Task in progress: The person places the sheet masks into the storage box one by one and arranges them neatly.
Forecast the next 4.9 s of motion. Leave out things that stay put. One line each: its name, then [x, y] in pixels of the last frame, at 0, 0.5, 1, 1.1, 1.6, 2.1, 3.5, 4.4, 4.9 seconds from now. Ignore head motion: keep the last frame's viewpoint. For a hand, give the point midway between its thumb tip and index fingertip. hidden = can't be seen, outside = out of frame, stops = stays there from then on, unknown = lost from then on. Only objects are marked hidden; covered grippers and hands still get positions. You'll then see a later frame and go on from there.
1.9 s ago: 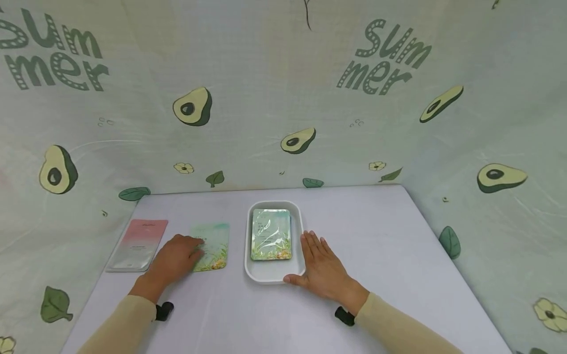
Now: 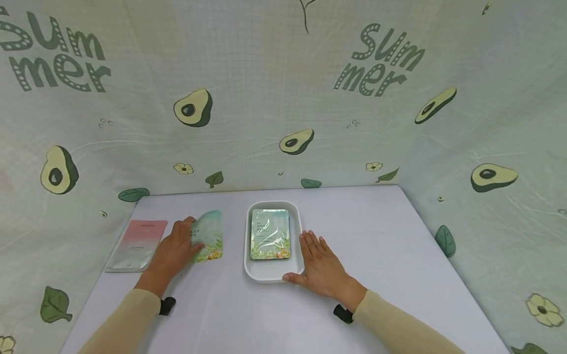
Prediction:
green floral sheet mask packet: [206, 237] [201, 240] [204, 239] [204, 236] [213, 221] [260, 220] [271, 231] stops
left hand: [195, 233] [193, 237] [194, 233] [195, 231] [202, 216] [250, 215] [260, 223] [253, 217] [213, 220]

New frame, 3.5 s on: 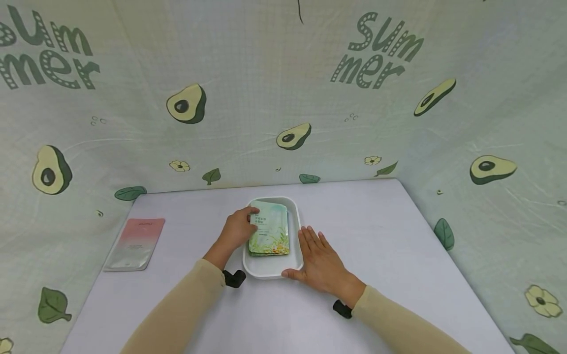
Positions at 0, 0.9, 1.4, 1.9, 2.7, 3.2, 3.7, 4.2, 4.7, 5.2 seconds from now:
pink and silver sheet mask packet: [136, 244] [136, 244] [136, 244] [136, 242] [180, 242] [205, 249] stops
left hand: [258, 220] [251, 214] [210, 218] [144, 240] [182, 247] [204, 252] [205, 242] stops

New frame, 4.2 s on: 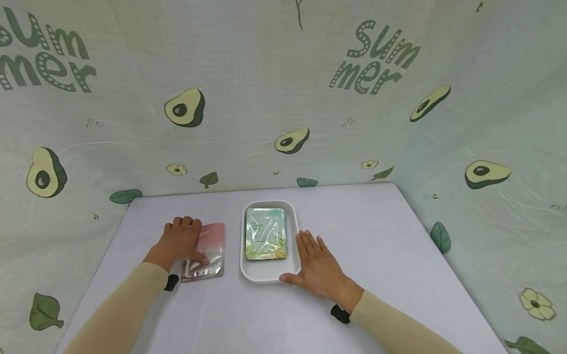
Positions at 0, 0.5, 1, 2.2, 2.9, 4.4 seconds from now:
pink and silver sheet mask packet: [205, 252] [205, 250] [206, 251] [212, 233] [225, 227] hidden
left hand: [201, 247] [203, 246] [205, 246] [203, 222] [214, 227] unknown

